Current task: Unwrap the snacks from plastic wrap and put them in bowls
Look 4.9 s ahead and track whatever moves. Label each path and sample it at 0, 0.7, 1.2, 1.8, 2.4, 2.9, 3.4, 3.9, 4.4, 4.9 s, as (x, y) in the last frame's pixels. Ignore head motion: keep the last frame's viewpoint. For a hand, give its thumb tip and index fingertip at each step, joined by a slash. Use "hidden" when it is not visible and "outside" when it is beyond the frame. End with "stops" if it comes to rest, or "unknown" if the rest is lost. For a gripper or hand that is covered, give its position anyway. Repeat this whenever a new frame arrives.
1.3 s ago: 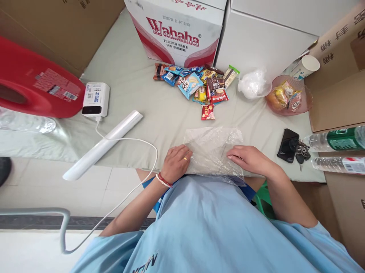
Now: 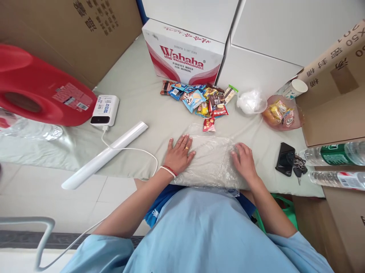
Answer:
light blue snack packet: (194, 99) (195, 104) (214, 161) (210, 153) (207, 156) (207, 156) (207, 156) (207, 156) (203, 160) (209, 153)
light blue snack packet: hidden hidden (198, 110) (198, 110) (199, 112) (198, 109) (202, 139) (211, 151) (204, 156) (211, 151)
right hand: (233, 152)/(234, 144) (203, 99)/(198, 98) (220, 150)/(219, 148) (209, 161)/(203, 147) (206, 114)/(201, 109) (203, 115)/(203, 112) (214, 138)/(212, 139) (216, 152)/(216, 145) (208, 164)/(200, 147) (212, 158)/(208, 142)

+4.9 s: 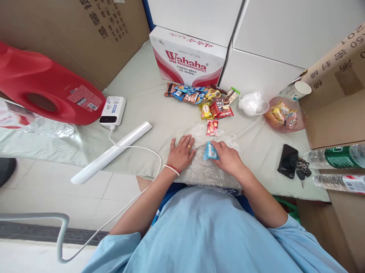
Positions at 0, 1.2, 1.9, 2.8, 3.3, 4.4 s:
clear plastic wrap sheet: (210, 161) (211, 161) (211, 157) (213, 152) (212, 148) (205, 150)
left hand: (195, 150)/(195, 138) (195, 150)/(196, 138) (180, 176)/(188, 167) (193, 148)/(190, 150) (192, 138)/(191, 139) (213, 157)/(215, 157)
right hand: (213, 159)/(210, 143) (211, 164)/(208, 144) (228, 181)/(224, 178) (226, 187)/(224, 169) (233, 152)/(232, 152) (216, 150)/(212, 150)

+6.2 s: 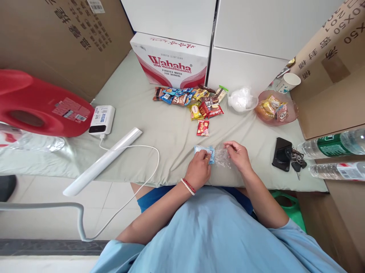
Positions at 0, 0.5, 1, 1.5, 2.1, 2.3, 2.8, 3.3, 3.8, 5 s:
clear plastic wrap sheet: (213, 155) (214, 157) (213, 156) (213, 157) (199, 154) (204, 153) (233, 148) (253, 122) (270, 100) (276, 101)
light blue snack packet: (205, 154) (204, 155) (204, 155) (204, 154) (198, 154) (204, 152) (233, 148) (253, 122) (269, 100) (276, 101)
left hand: (207, 163)/(212, 157) (206, 166)/(212, 156) (208, 166)/(212, 155) (209, 166)/(213, 156) (199, 156)/(195, 152) (205, 158)/(204, 151) (206, 173)/(216, 167) (185, 169)/(190, 163) stops
right hand: (226, 146)/(221, 145) (233, 157)/(227, 153) (230, 171)/(227, 173) (227, 155)/(227, 155) (205, 148)/(204, 149) (210, 151)/(207, 146) (242, 147)/(242, 144) unknown

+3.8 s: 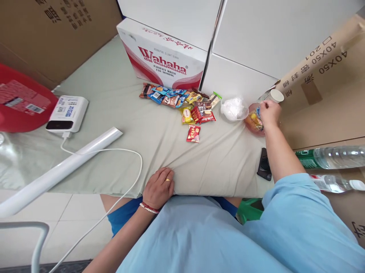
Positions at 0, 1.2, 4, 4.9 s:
light blue snack packet: (259, 113) (266, 115) stops
clear plastic wrap sheet: hidden (234, 115) (238, 129) (197, 173)
left hand: (170, 178)/(175, 173) (171, 179)/(176, 172) (169, 179)/(173, 176) (195, 179)/(189, 180)
right hand: (262, 105)/(258, 104) (237, 112)/(238, 114) (236, 140)/(238, 142) (205, 170)/(207, 169)

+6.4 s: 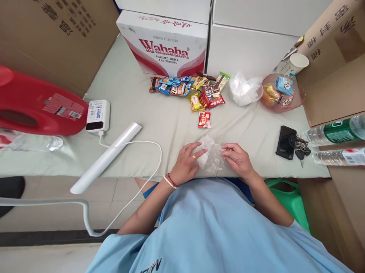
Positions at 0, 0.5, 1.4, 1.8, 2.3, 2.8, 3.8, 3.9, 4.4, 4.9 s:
clear plastic wrap sheet: (210, 155) (205, 150) (196, 155) (200, 158) (200, 159) (195, 159) (206, 153) (208, 152) (200, 153) (199, 153)
left hand: (199, 162)/(204, 155) (176, 153)/(176, 152) (179, 158)/(179, 160) (193, 156)/(191, 158) (168, 150)/(164, 152) (190, 164)/(184, 149) (191, 145)/(191, 138) (193, 148)/(192, 138) (186, 150)/(184, 137) (186, 151)/(184, 136)
right hand: (226, 155)/(220, 156) (235, 150)/(230, 149) (203, 156)/(202, 158) (203, 155)/(204, 158) (227, 146)/(229, 148) (207, 161)/(202, 154) (223, 142)/(228, 132) (229, 140)/(231, 130) (227, 157)/(221, 150) (177, 93)/(177, 92)

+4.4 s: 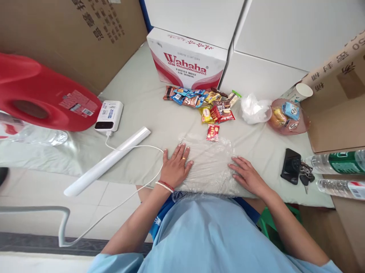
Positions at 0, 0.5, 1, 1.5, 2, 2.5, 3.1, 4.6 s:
clear plastic wrap sheet: (206, 166) (206, 166) (205, 166) (205, 168) (205, 165) (206, 167) (204, 169) (207, 158)
brown snack packet: (191, 102) (189, 101) (203, 135) (201, 163) (202, 160) (194, 160) (194, 160) hidden
blue snack packet: (200, 101) (200, 101) (200, 101) (200, 101) (200, 101) (194, 102) (209, 162) (208, 162)
left hand: (192, 162)/(192, 148) (192, 162)/(192, 148) (192, 162)/(191, 148) (192, 161)/(191, 147) (192, 161)/(191, 147) (191, 161)/(191, 147) (191, 161)/(191, 148) (181, 168)/(182, 170)
right hand: (233, 174)/(227, 166) (191, 105)/(190, 104) (211, 131)/(215, 136) (208, 170)/(200, 159) (204, 164)/(201, 154) (192, 105)/(191, 106) (214, 157)/(217, 158) (230, 169)/(227, 168)

